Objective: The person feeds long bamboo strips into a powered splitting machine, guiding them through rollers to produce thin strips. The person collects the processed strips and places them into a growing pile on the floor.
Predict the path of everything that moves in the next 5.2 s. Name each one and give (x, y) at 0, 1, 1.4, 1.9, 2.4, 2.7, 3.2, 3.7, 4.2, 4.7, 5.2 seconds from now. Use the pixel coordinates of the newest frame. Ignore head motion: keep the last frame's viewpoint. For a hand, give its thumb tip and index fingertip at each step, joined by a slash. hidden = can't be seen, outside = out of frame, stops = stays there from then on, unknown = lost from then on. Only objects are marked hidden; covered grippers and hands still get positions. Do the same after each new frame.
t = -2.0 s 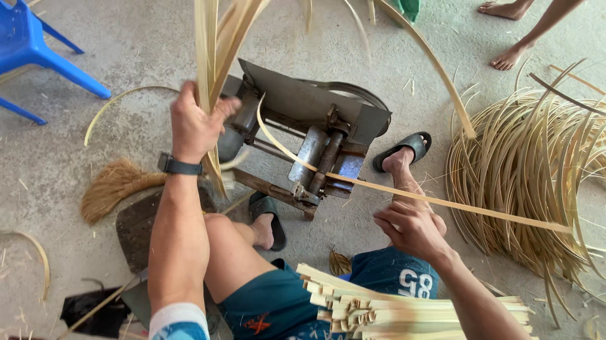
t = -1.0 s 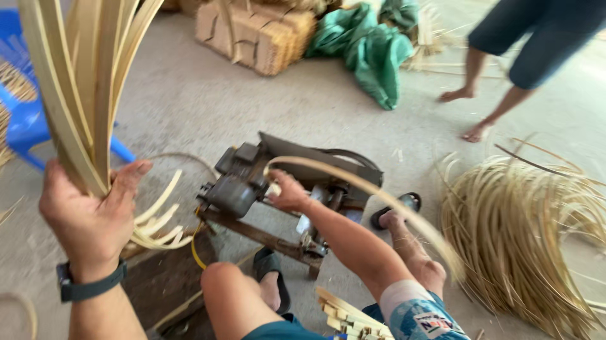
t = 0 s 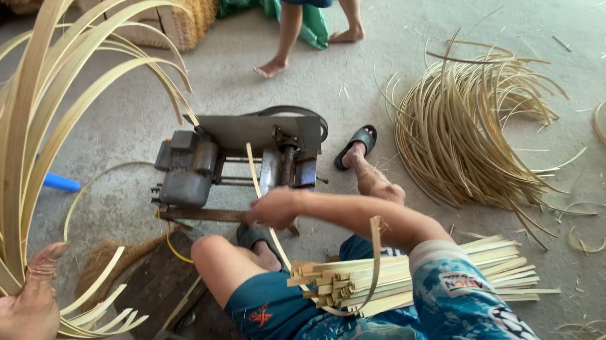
bundle of straight bamboo strips: (398, 280) (398, 280) (398, 280) (398, 280) (398, 280) (408, 276) (393, 273) (392, 260) stops
bunch of curved bamboo strips: (21, 170) (11, 140) outside outside (496, 57) (481, 87) hidden hidden hidden hidden hidden
long thin bamboo strip: (282, 253) (195, 110) hidden hidden hidden hidden hidden hidden hidden hidden hidden
long thin bamboo strip: hidden hidden hidden hidden hidden hidden (424, 233) (424, 180) (391, 174) (363, 177) (242, 158)
left hand: (55, 255)/(58, 257) (131, 218)/(56, 199) (344, 53)/(313, 26) (399, 210)/(398, 168) (331, 227)/(323, 214) (309, 234)/(310, 224) (313, 251)/(319, 247) (240, 213)/(243, 207) (240, 185)/(228, 183) (243, 172)/(244, 168) (235, 166)/(236, 164)
right hand: (275, 234)/(261, 234) (195, 132)/(176, 130) outside (555, 70)/(557, 71) (461, 94)/(466, 95) (414, 227)/(401, 211) (421, 234)/(412, 228) (381, 179)/(381, 175) (352, 178)/(356, 173) (425, 244)/(420, 238) (409, 222)/(404, 216)

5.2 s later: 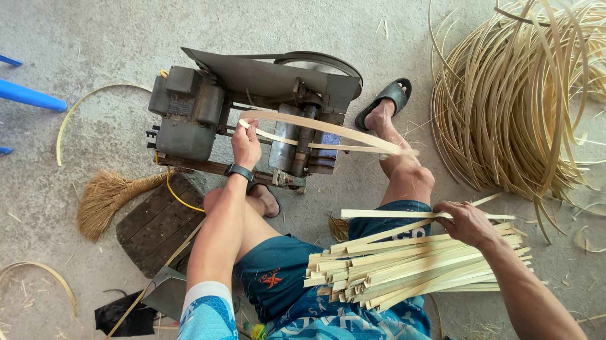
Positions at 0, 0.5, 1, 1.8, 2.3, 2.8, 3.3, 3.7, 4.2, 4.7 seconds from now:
bunch of curved bamboo strips: hidden hidden hidden hidden hidden (182, 50) (171, 68) (173, 69) (171, 59) (67, 55)
long thin bamboo strip: (260, 115) (286, 30) (95, 51) (184, 73) (202, 36) hidden hidden hidden hidden hidden
long thin bamboo strip: (436, 215) (462, 177) (436, 170) (279, 144) (270, 70) hidden hidden hidden hidden hidden
long thin bamboo strip: hidden hidden hidden (463, 199) (467, 174) (431, 169) (368, 161) (223, 125) (259, 46) hidden
long thin bamboo strip: hidden hidden hidden hidden hidden hidden hidden (437, 205) (415, 225) (468, 169)
long thin bamboo strip: hidden hidden hidden hidden hidden hidden hidden (414, 188) (368, 190) (407, 169)
left hand: (251, 124)/(253, 121) (226, 80)/(223, 71) (145, 94)/(158, 93) (241, 128)/(238, 125) (237, 105)/(235, 103) (204, 83)/(197, 83) (221, 111)/(183, 91) (211, 103)/(206, 99) (203, 102)/(202, 102) (119, 81)/(109, 83)
right hand: (436, 216)/(431, 208) (457, 180)/(446, 169) (404, 173)/(399, 160) (467, 205)/(461, 196) (462, 179)/(473, 171) (409, 184)/(410, 174) (448, 241)/(443, 232) (448, 216)/(438, 202) (426, 227)/(412, 215) (469, 174)/(471, 165)

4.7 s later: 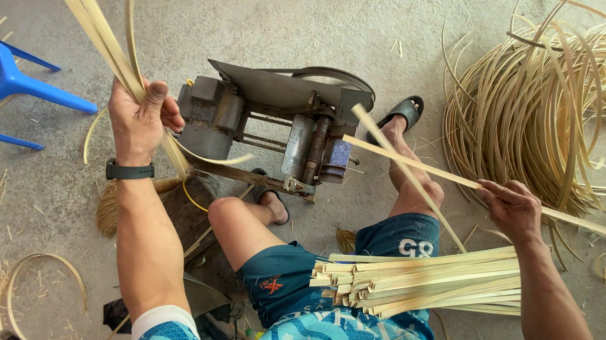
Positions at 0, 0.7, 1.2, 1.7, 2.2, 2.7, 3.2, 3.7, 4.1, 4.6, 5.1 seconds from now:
bunch of curved bamboo strips: (118, 61) (171, 91) (186, 98) (225, 79) (193, 47) (55, 22) (12, 146) (156, 137) (195, 113) (200, 95) (173, 91)
long thin bamboo strip: (478, 186) (438, 185) (362, 166) (220, 126) (177, 143) hidden hidden hidden hidden hidden hidden
long thin bamboo strip: (417, 184) (432, 168) (432, 168) (432, 168) (448, 161) (465, 142) (468, 197) (414, 198) (359, 178) (226, 135) (252, 69)
long thin bamboo strip: hidden hidden hidden hidden hidden hidden hidden hidden (443, 261) (470, 210) (467, 199)
left hand: (159, 85)/(149, 87) (215, 124)/(210, 122) (236, 136)/(221, 124) (242, 118)/(238, 119) (209, 93)/(205, 97) (91, 60)/(78, 78) (6, 153)/(39, 147) (221, 160)/(207, 143) (246, 129)/(236, 123) (237, 125)/(240, 128) (204, 112)/(209, 118)
right hand: (479, 192)/(481, 183) (495, 180)/(499, 177) (513, 162)/(530, 150) (446, 185)/(452, 183) (421, 203)/(442, 194) (439, 169)/(434, 171) (428, 195)/(433, 192) (421, 236)/(423, 232) (451, 264)/(447, 257) (473, 215)/(469, 208) (419, 192)/(413, 184)

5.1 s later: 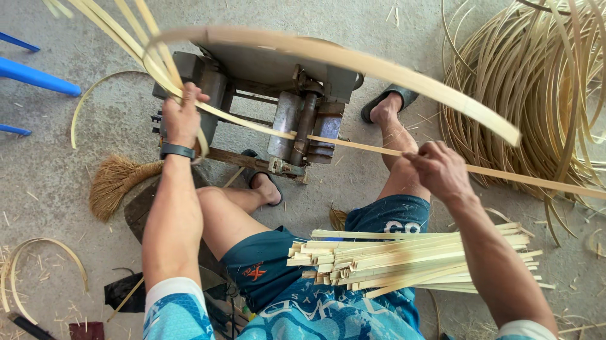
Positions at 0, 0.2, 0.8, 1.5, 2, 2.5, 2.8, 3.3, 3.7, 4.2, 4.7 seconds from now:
bunch of curved bamboo strips: (156, 61) (113, 56) (172, 61) (175, 55) (140, 42) (148, 62) (165, 67) (181, 55) (173, 34) (155, 37) (171, 53)
long thin bamboo strip: (459, 167) (435, 163) (340, 141) (192, 14) hidden hidden hidden hidden hidden hidden hidden
long thin bamboo strip: hidden hidden (437, 224) (477, 171) (448, 167) (401, 150) (286, 135) (217, 104) (270, 51) hidden hidden
long thin bamboo strip: hidden hidden hidden hidden hidden hidden (427, 225) (487, 164) (464, 168) (421, 155) (268, 129)
left hand: (190, 84)/(197, 91) (153, 73)/(159, 83) (220, 96)/(197, 90) (203, 81)/(194, 82) (170, 59)/(162, 64) (200, 101)/(167, 78) (212, 96)/(185, 83) (209, 87)/(204, 88) (205, 60)/(192, 62) (197, 65)/(167, 52) (215, 89)/(187, 63)
right hand: (411, 162)/(405, 154) (403, 175)/(398, 167) (446, 229)/(441, 223) (476, 179)/(482, 169) (420, 169)/(422, 157) (441, 227)/(437, 219) (439, 225)/(435, 218) (496, 175)/(494, 167) (444, 168)/(439, 160) (437, 220)/(436, 212) (480, 190)/(475, 184)

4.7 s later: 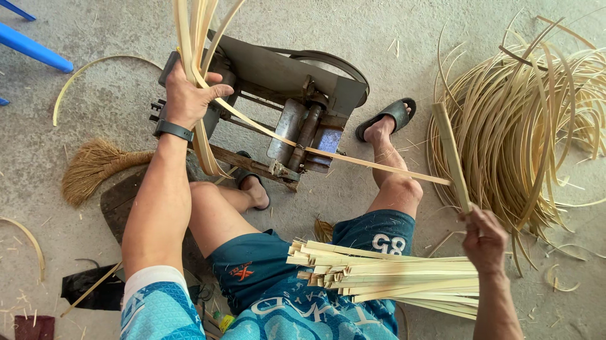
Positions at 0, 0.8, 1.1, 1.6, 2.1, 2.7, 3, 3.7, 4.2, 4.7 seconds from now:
bunch of curved bamboo strips: (192, 47) (173, 18) (113, 3) (174, 38) (216, 52) (187, 20) (183, 32) (222, 42) (232, 32) (198, 11)
long thin bamboo strip: (275, 135) (277, 65) hidden hidden hidden hidden hidden hidden hidden hidden
long thin bamboo strip: (462, 194) (450, 183) (409, 171) (313, 144) (282, 78) (339, 5) hidden hidden hidden hidden
long thin bamboo strip: hidden hidden hidden hidden (457, 204) (445, 182) (420, 174) (267, 127) (299, 68) outside
long thin bamboo strip: hidden hidden hidden hidden hidden hidden hidden (415, 252) (469, 216) (458, 192)
left hand: (230, 88)/(205, 60) (199, 46)/(184, 38) (151, 5)/outside (216, 79)/(186, 41) (246, 90)/(225, 62) (221, 47)/(196, 21) (226, 75)/(191, 44) (251, 106)/(225, 69) (244, 80)/(228, 62) (225, 46)/(203, 19)
right hand: (465, 217)/(461, 211) (413, 181)/(412, 168) (412, 217)/(410, 210) (430, 262)/(426, 254) (459, 213)/(461, 204) (410, 178)/(412, 166) (422, 223)/(418, 216) (425, 254)/(422, 252) (472, 220)/(468, 211) (452, 192)/(455, 189)

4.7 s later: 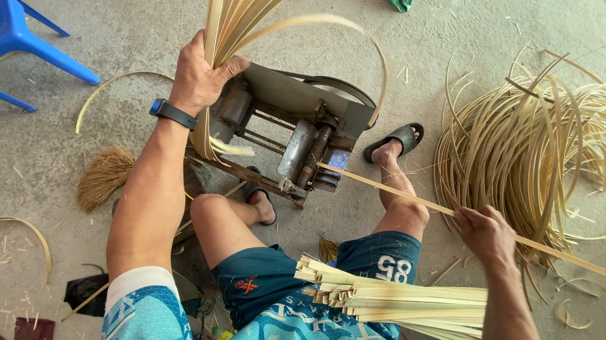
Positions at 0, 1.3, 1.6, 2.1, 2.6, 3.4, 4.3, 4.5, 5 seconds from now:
bundle of straight bamboo strips: (402, 302) (402, 302) (402, 302) (402, 302) (402, 302) (423, 304) (397, 274) (397, 262) (565, 286)
bunch of curved bamboo strips: (225, 36) (218, 53) (220, 51) outside outside (575, 138) hidden hidden hidden
long thin bamboo strip: (464, 216) (262, 119) (320, 118) (234, 166) hidden hidden hidden hidden hidden
left hand: (247, 67)/(228, 43) (243, 124)/(218, 84) (235, 117)/(221, 87) (273, 57)/(235, 17) outside (296, 289)/(299, 274) (296, 208)/(341, 212) (274, 262)/(327, 225) (530, 319)/(553, 272)
right hand: (457, 215)/(461, 212) (268, 154)/(284, 119) (260, 126)/(259, 120) (236, 129)/(252, 86) (519, 157)/(515, 136) (532, 177)/(534, 169) (413, 289)/(415, 266) (410, 277)/(413, 258) (584, 289)/(588, 288)

